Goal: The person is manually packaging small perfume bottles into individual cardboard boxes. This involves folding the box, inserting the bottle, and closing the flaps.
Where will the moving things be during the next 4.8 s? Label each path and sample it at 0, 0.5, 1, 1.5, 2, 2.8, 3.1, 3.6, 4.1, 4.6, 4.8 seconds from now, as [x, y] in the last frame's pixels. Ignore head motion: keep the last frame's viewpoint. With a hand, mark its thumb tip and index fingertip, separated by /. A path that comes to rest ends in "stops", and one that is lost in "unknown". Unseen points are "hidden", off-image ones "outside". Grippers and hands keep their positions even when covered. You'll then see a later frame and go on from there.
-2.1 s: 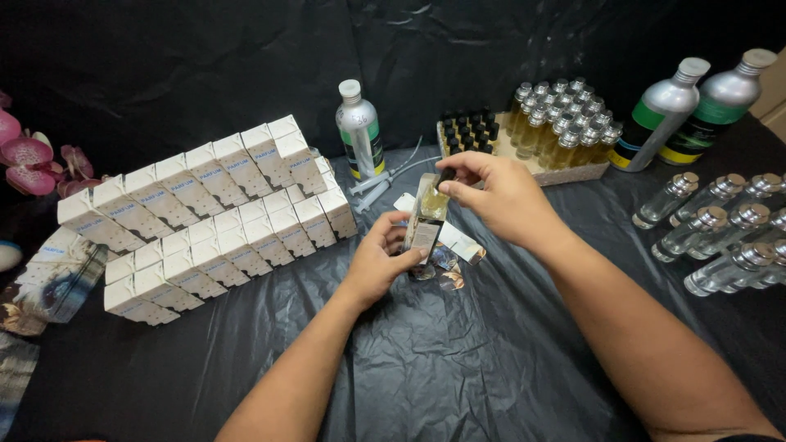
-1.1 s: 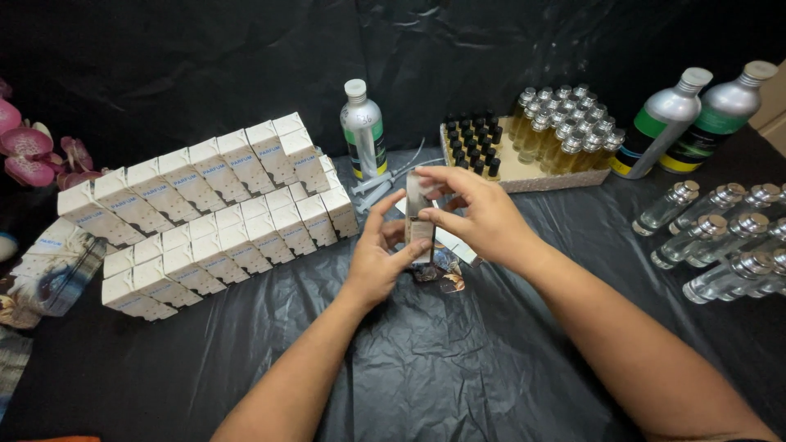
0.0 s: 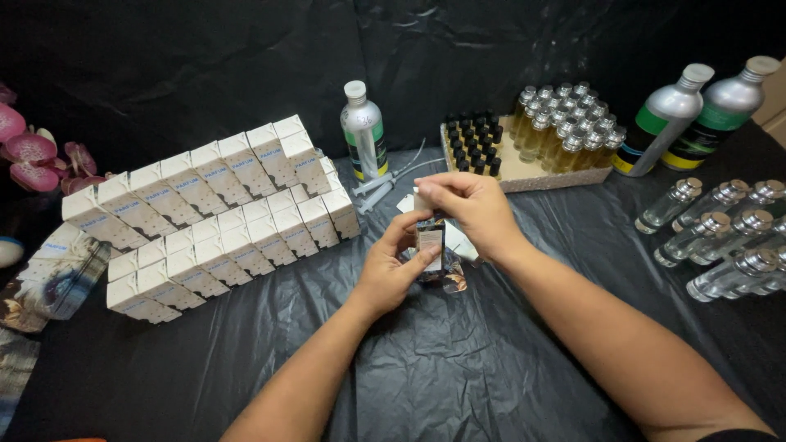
white printed perfume box: [430, 241] [434, 246] [427, 240] [422, 237] [418, 234] [416, 214] [418, 219] [265, 164] [272, 176] stops
left hand: [438, 250]/[428, 211] [443, 252]/[435, 213] [436, 247]/[426, 208] [427, 238]/[405, 206] [422, 236]/[397, 204] [433, 232]/[393, 187] [416, 224]/[406, 181] [268, 176]/[233, 139] [270, 187]/[249, 159] [273, 194]/[241, 159] [275, 197]/[237, 161]
right hand: [425, 185]/[421, 177] [417, 192]/[417, 180] [433, 191]/[418, 181] [429, 203]/[411, 193] [421, 216]/[408, 202] [415, 217]/[415, 180] [421, 217]/[419, 165] [453, 192]/[449, 191] [459, 194]/[456, 197] stops

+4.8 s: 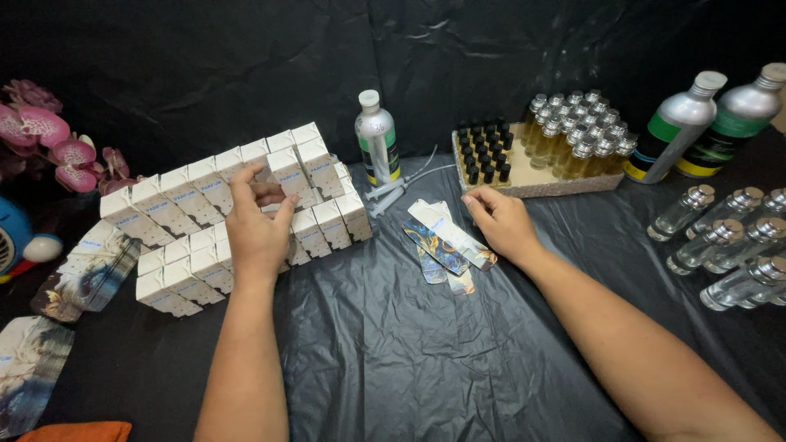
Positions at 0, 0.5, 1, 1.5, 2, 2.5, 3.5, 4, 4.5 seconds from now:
white printed perfume box: [447, 238] [447, 238] [447, 238] [436, 238] [431, 233] [434, 231] [447, 214] [431, 206] [423, 208]
left hand: [292, 199]/[257, 166] [295, 198]/[266, 174] [298, 199]/[269, 176] [295, 194]/[266, 175] [296, 194]/[266, 176] [294, 189]/[264, 176] [429, 225]/[434, 227] [423, 230]/[443, 220] [423, 237]/[433, 231]
right hand: [469, 200]/[464, 201] [468, 201]/[463, 201] [466, 204]/[461, 204] [439, 230]/[455, 212] [438, 255]/[445, 214] [447, 245]/[447, 211] [442, 207]/[444, 188] [444, 192]/[441, 190] [451, 204]/[447, 173]

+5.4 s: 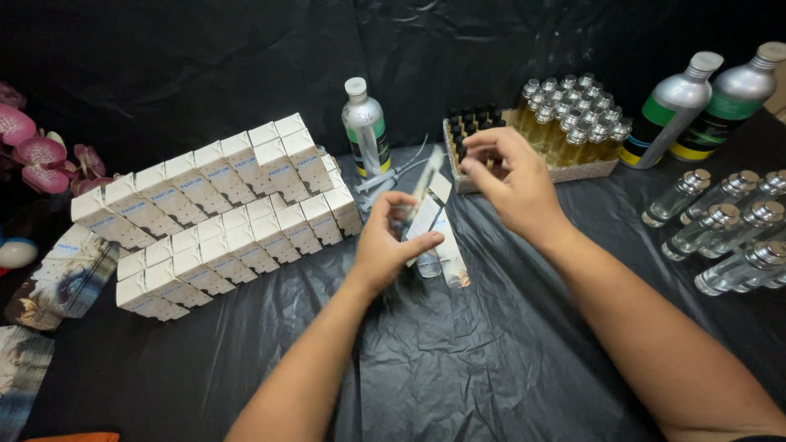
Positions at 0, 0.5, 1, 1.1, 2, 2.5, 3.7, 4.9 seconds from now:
white printed perfume box: [426, 206] [434, 203] [436, 203] [437, 202] [428, 203] [441, 198] [434, 201] [401, 191]
left hand: [439, 237]/[412, 202] [446, 233]/[418, 202] [449, 232]/[417, 200] [451, 235]/[418, 201] [439, 227]/[412, 197] [439, 224]/[416, 198] [363, 180]/[410, 193] [412, 201]/[386, 170]
right hand: [465, 162]/[464, 144] [449, 192]/[452, 183] [450, 192]/[451, 186] [452, 192]/[454, 186] [452, 173]/[446, 157] [437, 200]/[442, 155] [447, 224]/[422, 181] [414, 227]/[409, 168]

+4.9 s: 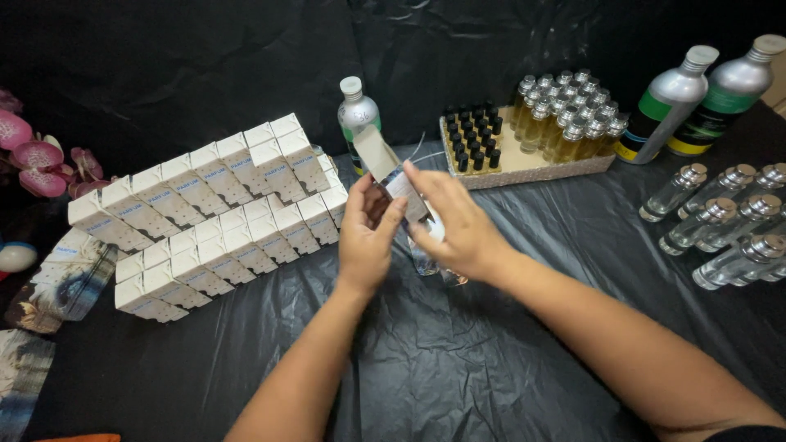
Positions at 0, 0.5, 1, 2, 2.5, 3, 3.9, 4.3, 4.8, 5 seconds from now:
white printed perfume box: [398, 190] [425, 220] [433, 225] [445, 237] [435, 233] [431, 230] [443, 214] [423, 218] stops
left hand: [408, 200]/[382, 170] [424, 223]/[401, 169] [430, 232]/[426, 194] [441, 240]/[439, 201] [431, 230]/[416, 196] [426, 224]/[407, 187] [436, 244]/[431, 211] [429, 239]/[418, 219] stops
right hand: [411, 226]/[405, 167] [426, 213]/[418, 181] [441, 184]/[441, 146] [449, 174]/[432, 167] [440, 182]/[424, 175] [436, 201]/[418, 189] [459, 173]/[456, 137] [513, 162]/[507, 149] [502, 128]/[502, 110] [501, 130]/[503, 117]

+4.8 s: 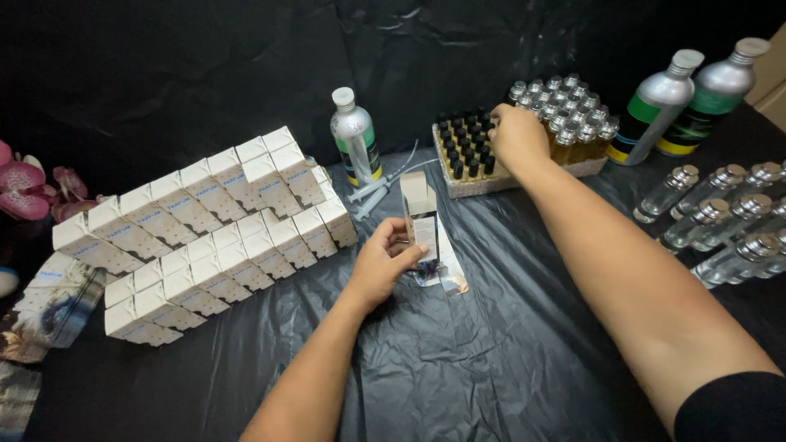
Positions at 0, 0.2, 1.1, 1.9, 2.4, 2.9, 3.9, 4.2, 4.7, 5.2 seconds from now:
white printed perfume box: [422, 226] [422, 226] [422, 231] [428, 241] [427, 241] [424, 237] [445, 250] [444, 250] [438, 246] [431, 243]
small black-capped perfume bottle: [484, 118] [490, 123] [453, 177] [434, 226] [431, 225] hidden hidden hidden hidden hidden
left hand: [428, 248]/[417, 228] [427, 247]/[417, 227] [424, 250]/[415, 224] [433, 256]/[423, 224] [438, 255]/[417, 210] [431, 247]/[409, 197] [450, 261]/[441, 221] [448, 259]/[439, 219] [446, 255]/[433, 213] [436, 246]/[410, 209]
right hand: [494, 133]/[494, 116] [494, 135]/[495, 122] [465, 166]/[461, 147] [431, 213]/[423, 194] [431, 220]/[415, 196] [431, 229]/[411, 189] [432, 196]/[428, 186] [435, 194]/[427, 182] [442, 194]/[422, 184] [433, 208]/[418, 196]

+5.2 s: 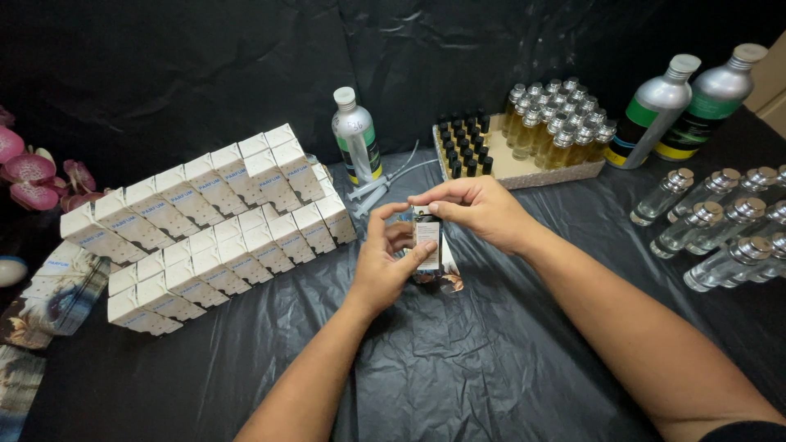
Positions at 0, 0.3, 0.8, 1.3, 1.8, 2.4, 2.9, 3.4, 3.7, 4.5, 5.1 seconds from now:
white printed perfume box: [426, 241] [425, 240] [421, 223] [417, 212] [386, 198] [229, 193] [242, 199] stops
flat printed perfume carton: [445, 265] [445, 265] [445, 265] [445, 265] [445, 265] [445, 265] [445, 265] [445, 265] [445, 265] [426, 249] [452, 207]
left hand: [431, 244]/[407, 208] [432, 242]/[406, 208] [402, 219]/[405, 201] [435, 230]/[393, 188] [387, 211]/[371, 169] [230, 204]/[200, 176] [241, 209]/[214, 182] [245, 214]/[209, 190] [245, 214]/[210, 192] [328, 213]/[326, 219] [439, 209]/[412, 199]
right hand: [428, 205]/[413, 194] [426, 212]/[411, 201] [431, 200]/[417, 186] [415, 213]/[416, 178] [424, 192]/[422, 152] [453, 197]/[450, 195] [456, 199]/[451, 197] [454, 198]/[451, 195] [455, 199]/[451, 196] [421, 256]/[434, 207] [418, 236]/[421, 177]

